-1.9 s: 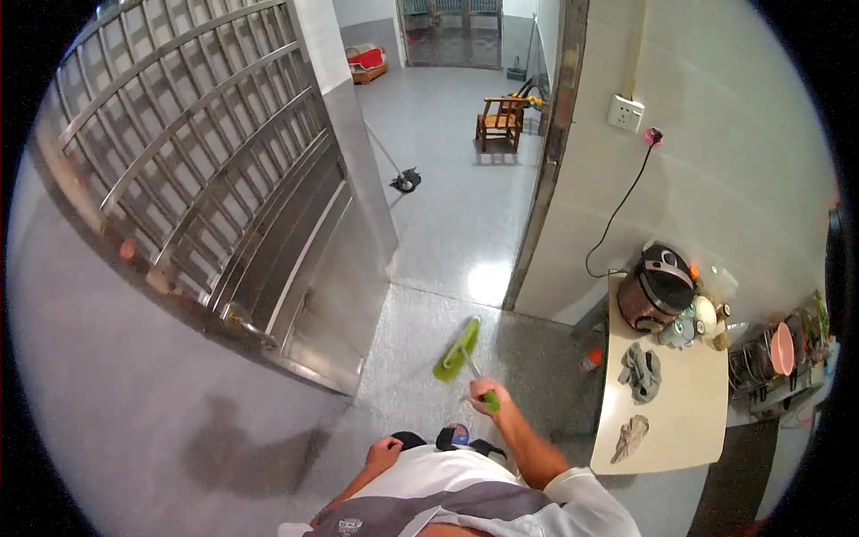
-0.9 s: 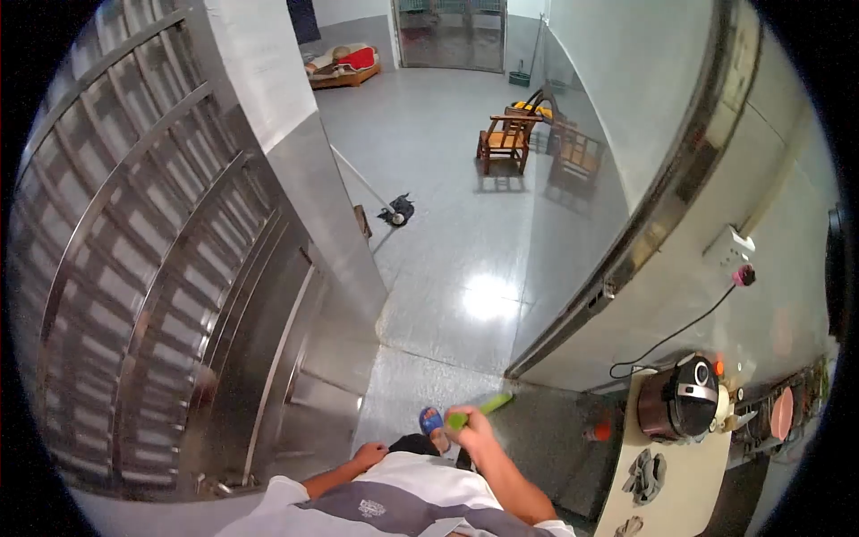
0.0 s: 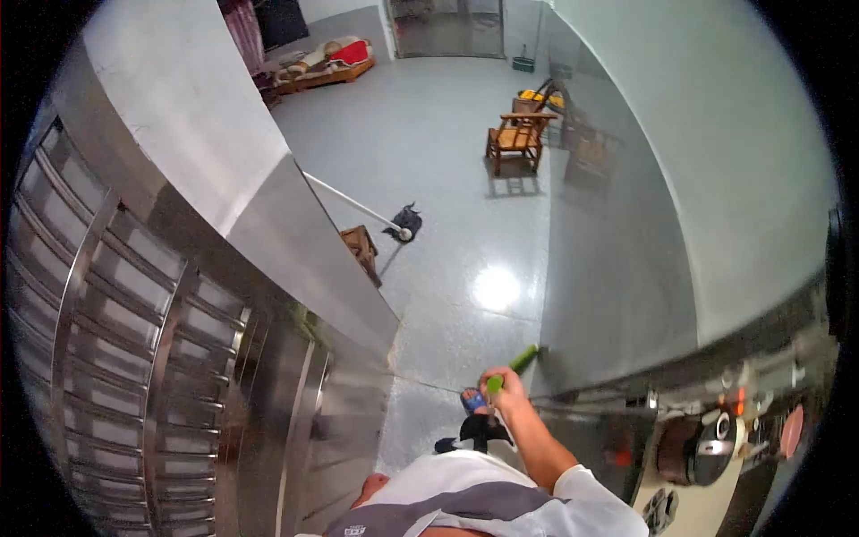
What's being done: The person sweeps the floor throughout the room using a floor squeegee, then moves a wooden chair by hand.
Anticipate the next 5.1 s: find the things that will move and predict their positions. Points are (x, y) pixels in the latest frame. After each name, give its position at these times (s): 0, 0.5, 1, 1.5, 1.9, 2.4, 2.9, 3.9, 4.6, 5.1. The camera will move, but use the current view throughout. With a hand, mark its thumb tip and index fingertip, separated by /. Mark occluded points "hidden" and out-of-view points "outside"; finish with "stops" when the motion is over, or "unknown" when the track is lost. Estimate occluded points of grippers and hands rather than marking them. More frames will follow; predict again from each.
green long-handled floor squeegee broom: (518, 364) (498, 274) (441, 262) (415, 344) (459, 252) (443, 290) (423, 339) (422, 476) outside outside
left hand: (392, 480)/(388, 481) (419, 444)/(418, 446) (424, 429)/(422, 433) (421, 432)/(421, 436) (415, 387)/(419, 389) unknown
right hand: (493, 368)/(492, 371) (485, 296)/(493, 296) (443, 320)/(453, 318) (469, 310)/(466, 316) (490, 266)/(492, 267) unknown

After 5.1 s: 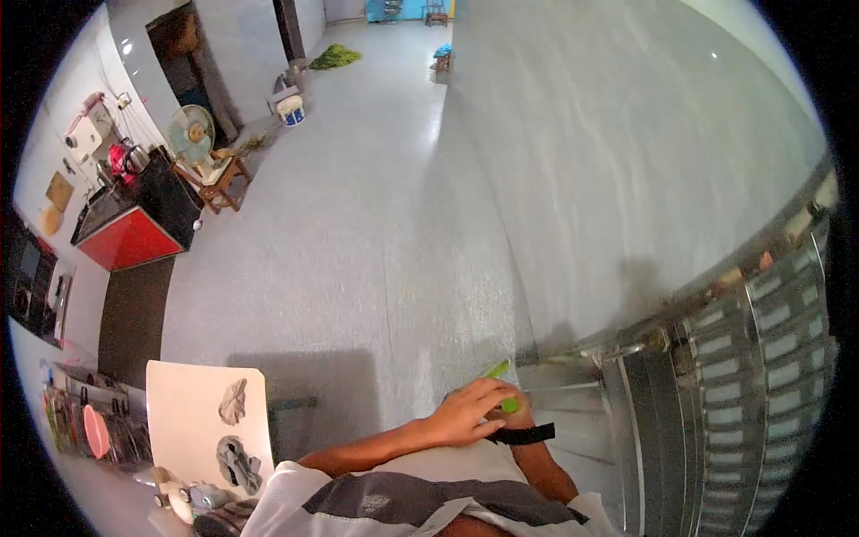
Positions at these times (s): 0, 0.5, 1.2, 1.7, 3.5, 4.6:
green long-handled floor squeegee broom: (493, 375) (468, 301) (438, 249) (485, 308) (443, 162) (350, 226)
left hand: (501, 419)/(512, 395) (470, 322)/(473, 309) (386, 300)/(387, 300) (343, 365)/(342, 365) (374, 270)/(374, 277) (375, 302)/(375, 308)
right hand: (491, 396)/(489, 390) (446, 326)/(444, 322) (489, 272)/(493, 269) (486, 260)/(486, 263) (452, 174)/(452, 174) (416, 192)/(411, 195)

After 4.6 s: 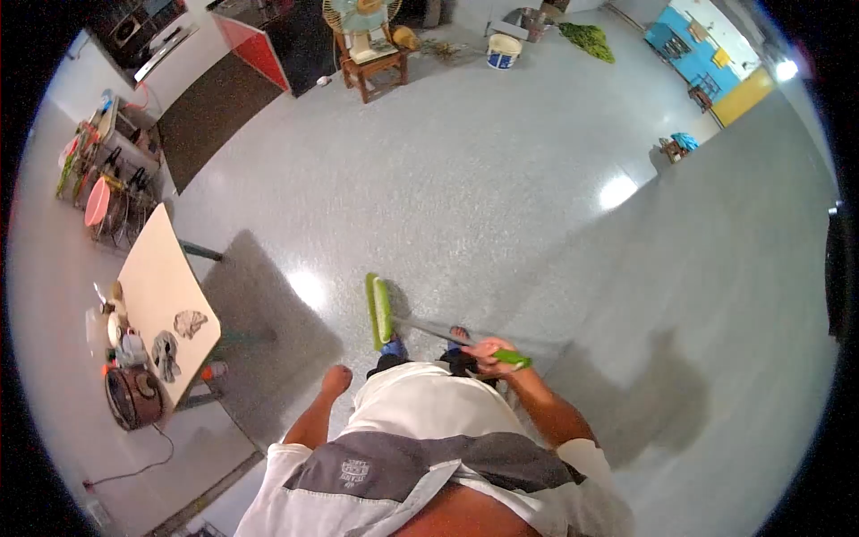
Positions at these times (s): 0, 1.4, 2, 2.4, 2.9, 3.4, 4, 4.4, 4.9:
green long-handled floor squeegee broom: (384, 313) (347, 328) (474, 237) (460, 230) (285, 299) (385, 213) (416, 131) (271, 192) (339, 163)
left hand: (349, 378)/(347, 379) (407, 387)/(404, 384) (385, 371)/(383, 369) (363, 373)/(363, 372) (345, 385)/(347, 385) (358, 331)/(359, 332) (351, 276)/(350, 274) (340, 276)/(341, 278) (315, 256)/(315, 259)
right hand: (480, 346)/(469, 349) (447, 322)/(432, 334) (542, 262)/(537, 268) (445, 296)/(448, 298) (370, 300)/(363, 311) (494, 204)/(480, 206) (418, 186)/(419, 189) (352, 192)/(347, 199) (434, 150)/(424, 160)

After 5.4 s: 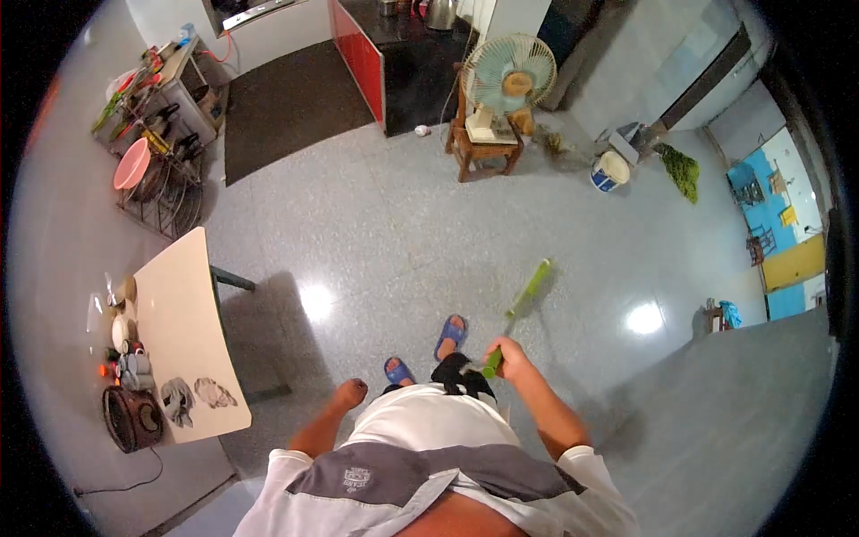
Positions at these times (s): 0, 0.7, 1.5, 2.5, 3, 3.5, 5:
green long-handled floor squeegee broom: (530, 289) (368, 262) (544, 200) (418, 164) (415, 116) (391, 104) (523, 148)
left hand: (366, 389)/(363, 387) (394, 348)/(394, 349) (418, 285)/(417, 286) (349, 262)/(347, 265) (378, 217)/(378, 222) (343, 269)/(343, 275) (465, 201)/(460, 205)
right hand: (495, 342)/(497, 347) (450, 285)/(443, 294) (527, 246)/(535, 251) (484, 213)/(480, 213) (448, 140)/(440, 143) (428, 130)/(425, 131) (572, 207)/(567, 206)

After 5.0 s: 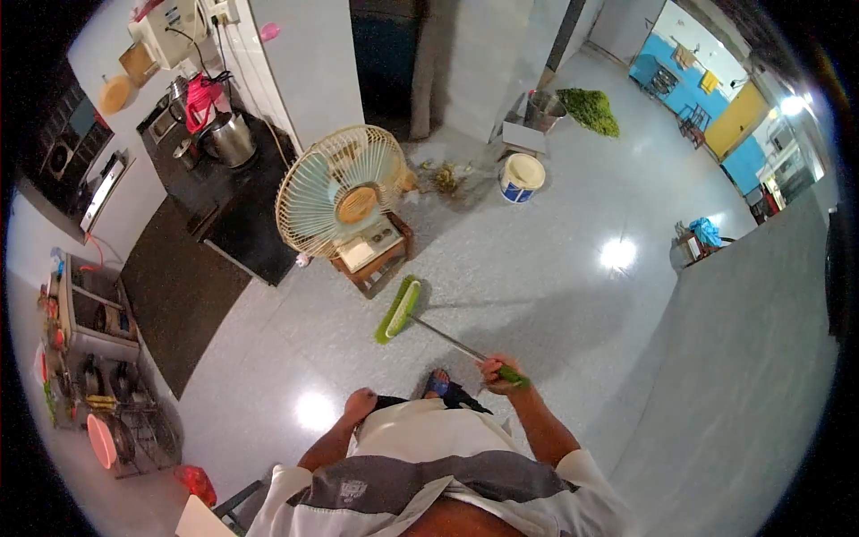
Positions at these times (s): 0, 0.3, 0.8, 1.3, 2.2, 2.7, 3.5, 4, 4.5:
green long-handled floor squeegee broom: (401, 311) (472, 305) (477, 216) (429, 177) (444, 159) (452, 172) (448, 193) (529, 236) (601, 273)
left hand: (375, 398)/(373, 398) (408, 377)/(408, 374) (384, 358)/(384, 361) (363, 330)/(367, 332) (375, 314)/(375, 315) (380, 312)/(379, 314) (385, 294)/(383, 298) (430, 276)/(426, 280) (471, 247)/(470, 249)
right hand: (492, 359)/(486, 361) (550, 355)/(548, 358) (499, 286)/(502, 293) (443, 227)/(443, 232) (462, 205)/(462, 205) (468, 228)/(471, 233) (487, 268)/(487, 273) (561, 310)/(561, 317) (561, 333)/(564, 337)

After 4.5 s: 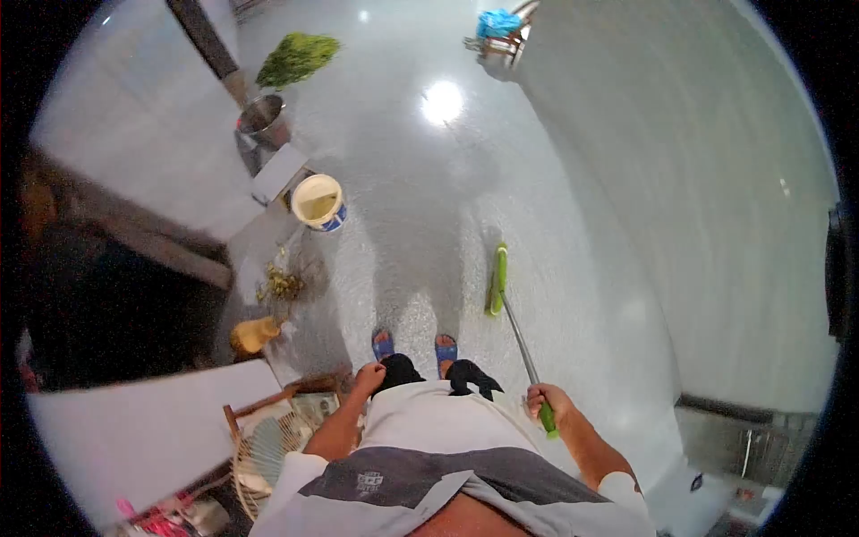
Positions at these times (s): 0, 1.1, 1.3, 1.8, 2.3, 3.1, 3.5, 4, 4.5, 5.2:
green long-handled floor squeegee broom: (501, 279) (421, 263) (428, 226) (472, 377) (495, 379) (532, 269) (554, 391) (530, 261) (560, 200) (565, 334)
left hand: (383, 370)/(383, 368) (342, 328)/(342, 327) (342, 323)/(343, 322) (338, 327)/(339, 326) (346, 326)/(346, 325) (389, 300)/(389, 299) (426, 276)/(425, 274) (434, 243)/(432, 243) (531, 261)/(542, 264) (536, 267)/(540, 267)
right hand: (533, 389)/(540, 394) (403, 316)/(404, 315) (435, 327)/(434, 329) (475, 408)/(470, 412) (443, 356)/(449, 349) (526, 350)/(519, 343) (525, 377)/(522, 380) (481, 261)/(479, 264) (530, 244)/(521, 237) (524, 266)/(520, 263)

